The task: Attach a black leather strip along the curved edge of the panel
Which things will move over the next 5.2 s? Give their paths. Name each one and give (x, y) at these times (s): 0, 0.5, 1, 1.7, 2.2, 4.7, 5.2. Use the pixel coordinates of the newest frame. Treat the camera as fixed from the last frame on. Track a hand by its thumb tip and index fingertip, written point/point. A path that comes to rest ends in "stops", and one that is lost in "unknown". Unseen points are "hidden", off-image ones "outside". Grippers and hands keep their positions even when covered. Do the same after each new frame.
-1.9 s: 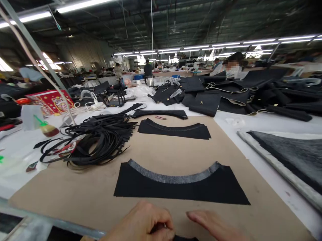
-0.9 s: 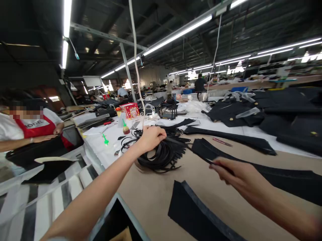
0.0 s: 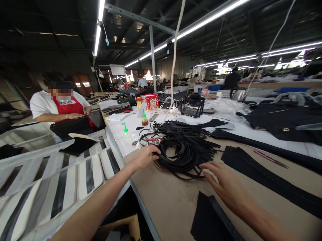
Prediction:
bundle of black leather strips: (182, 147) (181, 146) (182, 146) (180, 145) (183, 143) (168, 129) (176, 148)
thin black leather scrap: hidden hidden hidden hidden hidden (152, 147) outside
left hand: (158, 158)/(161, 156) (159, 148)/(160, 146) (159, 144)/(158, 142) (151, 128)/(153, 130) (156, 131)/(157, 129) (149, 186)/(159, 153) (85, 217)/(96, 219)
right hand: (205, 170)/(199, 168) (184, 164)/(176, 156) (188, 164)/(181, 161) (188, 166)/(183, 168) (171, 149)/(170, 145) unknown

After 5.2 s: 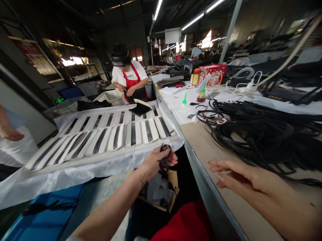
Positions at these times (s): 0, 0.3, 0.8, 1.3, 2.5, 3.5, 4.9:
bundle of black leather strips: (267, 134) (267, 134) (267, 134) (275, 126) (291, 121) stops
thin black leather scrap: (165, 159) (158, 171) hidden hidden hidden hidden hidden
black leather strip: hidden hidden hidden hidden (242, 119) (250, 120) (246, 126)
left hand: (175, 150)/(176, 155) (160, 171)/(160, 170) (188, 151)/(191, 153) (228, 144)/(229, 144) (252, 121)/(240, 126) (253, 127)/(242, 133) (250, 121)/(247, 123)
right hand: (218, 176)/(210, 167) (246, 168)/(234, 163) (270, 152)/(261, 152) (241, 138)/(238, 138) (252, 125)/(245, 125) (267, 121)/(265, 127) (263, 133)/(256, 134)

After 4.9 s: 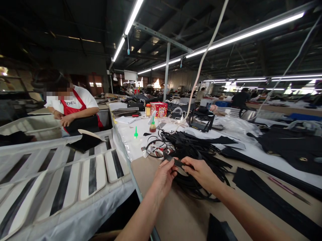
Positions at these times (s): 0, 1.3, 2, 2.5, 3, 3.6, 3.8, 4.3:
black leather strip: (175, 162) (184, 195) (183, 175) (207, 172) (217, 203) (247, 236) (241, 232) (229, 231)
left hand: (175, 159)/(176, 159) (175, 181)/(178, 182) (167, 152)/(172, 154) (174, 158)/(189, 175) (218, 196)/(212, 202) (242, 223)/(230, 227) (235, 221)/(222, 228) (232, 224)/(218, 236)
right hand: (185, 167)/(182, 168) (189, 164)/(184, 170) (196, 190)/(197, 196) (216, 187)/(214, 189) (228, 208)/(225, 215) outside (261, 236)/outside outside

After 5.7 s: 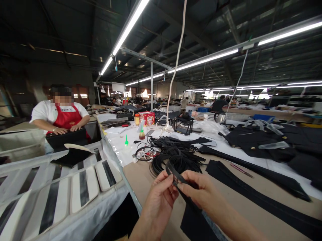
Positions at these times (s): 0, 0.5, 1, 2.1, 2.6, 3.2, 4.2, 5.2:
black leather strip: (177, 176) (177, 181) (180, 179) hidden hidden hidden (174, 163) (181, 183)
left hand: (175, 176)/(172, 177) (177, 177)/(175, 176) (173, 178)/(171, 176) (226, 189)/(230, 188) (229, 216)/(235, 218) (211, 205)/(214, 205) (156, 165)/(154, 165) (160, 207)/(165, 206)
right hand: (178, 183)/(182, 191) (181, 187)/(185, 195) (186, 187)/(193, 197) (235, 202)/(232, 203) (256, 232)/(249, 232) (228, 216)/(227, 218) (179, 178)/(180, 174) (195, 158)/(203, 167)

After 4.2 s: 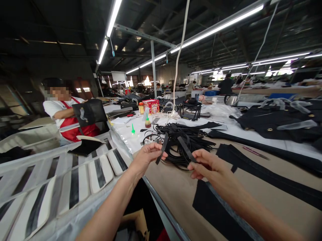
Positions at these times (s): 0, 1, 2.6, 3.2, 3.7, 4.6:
black leather strip: (185, 149) (194, 169) (131, 239) hidden hidden hidden
black leather strip: hidden hidden hidden (172, 166) (181, 175) (253, 137)
left hand: (166, 151)/(164, 151) (173, 193)/(178, 191) (142, 213)/(141, 221) (165, 165)/(167, 167) (177, 177)/(180, 182) (185, 157)/(189, 149)
right hand: (192, 165)/(192, 160) (210, 143)/(219, 152) (198, 189)/(195, 190) (200, 182)/(195, 185) (184, 179)/(182, 183) (254, 130)/(253, 137)

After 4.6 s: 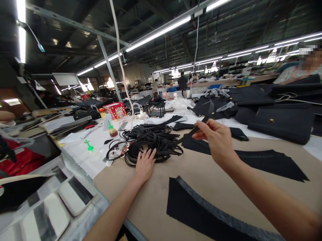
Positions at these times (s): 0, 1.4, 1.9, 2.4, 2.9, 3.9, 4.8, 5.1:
black leather strip: (197, 127) outside outside outside (261, 236) (258, 235) stops
left hand: (154, 159)/(156, 149) outside outside outside (240, 223)/(245, 229) (239, 222)/(243, 227) stops
right hand: (196, 121)/(198, 127) outside outside outside (287, 240)/outside (283, 239)/outside (283, 240)/outside (283, 240)/outside

